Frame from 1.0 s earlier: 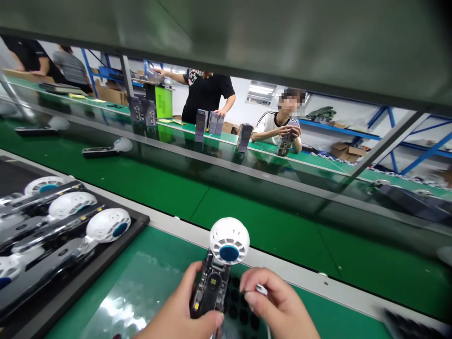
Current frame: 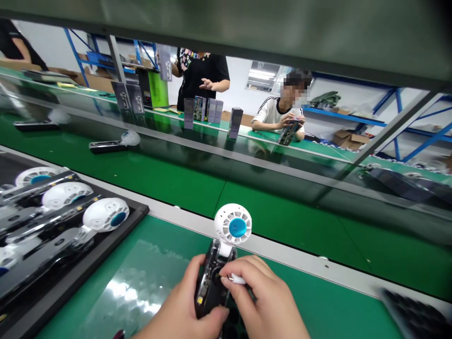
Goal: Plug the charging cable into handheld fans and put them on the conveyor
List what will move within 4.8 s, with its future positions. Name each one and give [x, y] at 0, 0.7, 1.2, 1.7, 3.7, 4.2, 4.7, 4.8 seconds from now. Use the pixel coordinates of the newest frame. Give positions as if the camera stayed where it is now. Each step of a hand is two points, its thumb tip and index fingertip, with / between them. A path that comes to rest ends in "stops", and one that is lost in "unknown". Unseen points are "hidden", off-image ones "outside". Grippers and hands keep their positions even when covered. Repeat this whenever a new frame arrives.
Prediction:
handheld fan with white head and dark handle: [223, 258] [222, 258] [220, 258] [219, 256] [272, 196] stops
handheld fan with white head and dark handle: [117, 143] [117, 143] [117, 143] [117, 143] [117, 143] [163, 145] hidden hidden
white charging cable: [237, 279] [237, 282] [229, 295] hidden hidden hidden hidden [248, 258]
left hand: [218, 309]/[215, 263] [218, 309]/[214, 264] [218, 309]/[212, 265] [220, 302]/[215, 262] [225, 184]/[221, 181] [183, 155]/[181, 155] [220, 204]/[225, 219] [225, 237]/[227, 248]
right hand: [229, 278]/[221, 282] [227, 281]/[222, 281] [232, 291]/[216, 275] unknown

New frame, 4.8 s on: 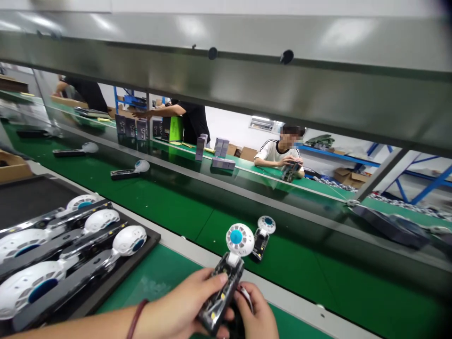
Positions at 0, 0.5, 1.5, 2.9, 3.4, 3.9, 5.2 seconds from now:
handheld fan with white head and dark handle: [227, 275] [227, 289] [229, 293] [220, 288] [222, 286] [221, 273] [262, 234]
handheld fan with white head and dark handle: [131, 170] [131, 170] [131, 170] [131, 170] [131, 170] [131, 170] [196, 197]
white charging cable: [246, 297] [246, 311] [238, 324] [238, 316] [232, 319] [249, 297] [229, 311]
left hand: [227, 270]/[228, 282] outside/[219, 290] outside/[220, 294] [215, 295]/[221, 296] [217, 290]/[217, 291] [211, 265]/[215, 281] [199, 198]/[196, 197]
right hand: [236, 287]/[235, 291] [235, 314]/[231, 305] [237, 323]/[229, 324] [241, 320]/[233, 310] [236, 327]/[230, 326] [249, 302]/[245, 303] [230, 310]/[229, 312]

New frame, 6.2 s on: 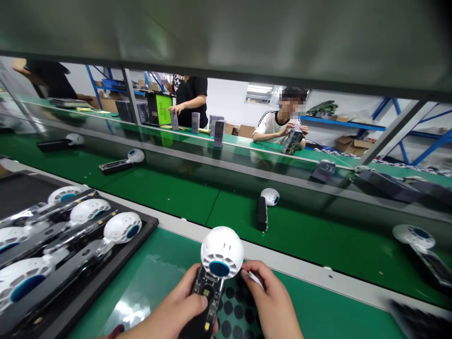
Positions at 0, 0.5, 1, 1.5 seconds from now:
white charging cable: [255, 279] [255, 281] [250, 300] [247, 307]
left hand: [213, 293]/[212, 268] [209, 295]/[215, 276] [206, 270]/[212, 264] [215, 286]/[215, 272]
right hand: [245, 273]/[241, 273] [245, 274]/[241, 274] [231, 290]/[229, 295] [228, 292]/[225, 297]

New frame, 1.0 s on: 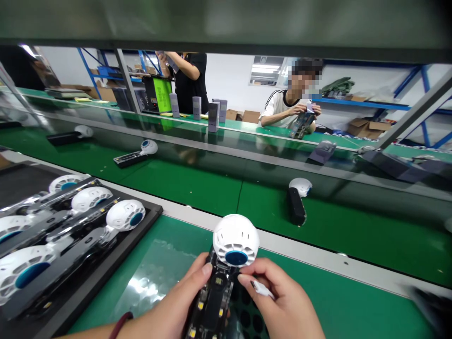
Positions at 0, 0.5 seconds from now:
left hand: [213, 257]/[219, 251] [223, 274]/[222, 259]

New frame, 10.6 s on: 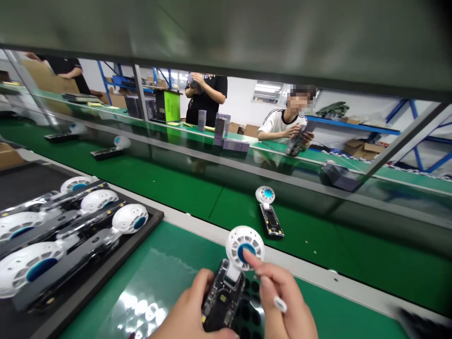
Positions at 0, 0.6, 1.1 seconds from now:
left hand: [223, 335]/[220, 290] [225, 311]/[222, 269] [224, 301]/[224, 274]

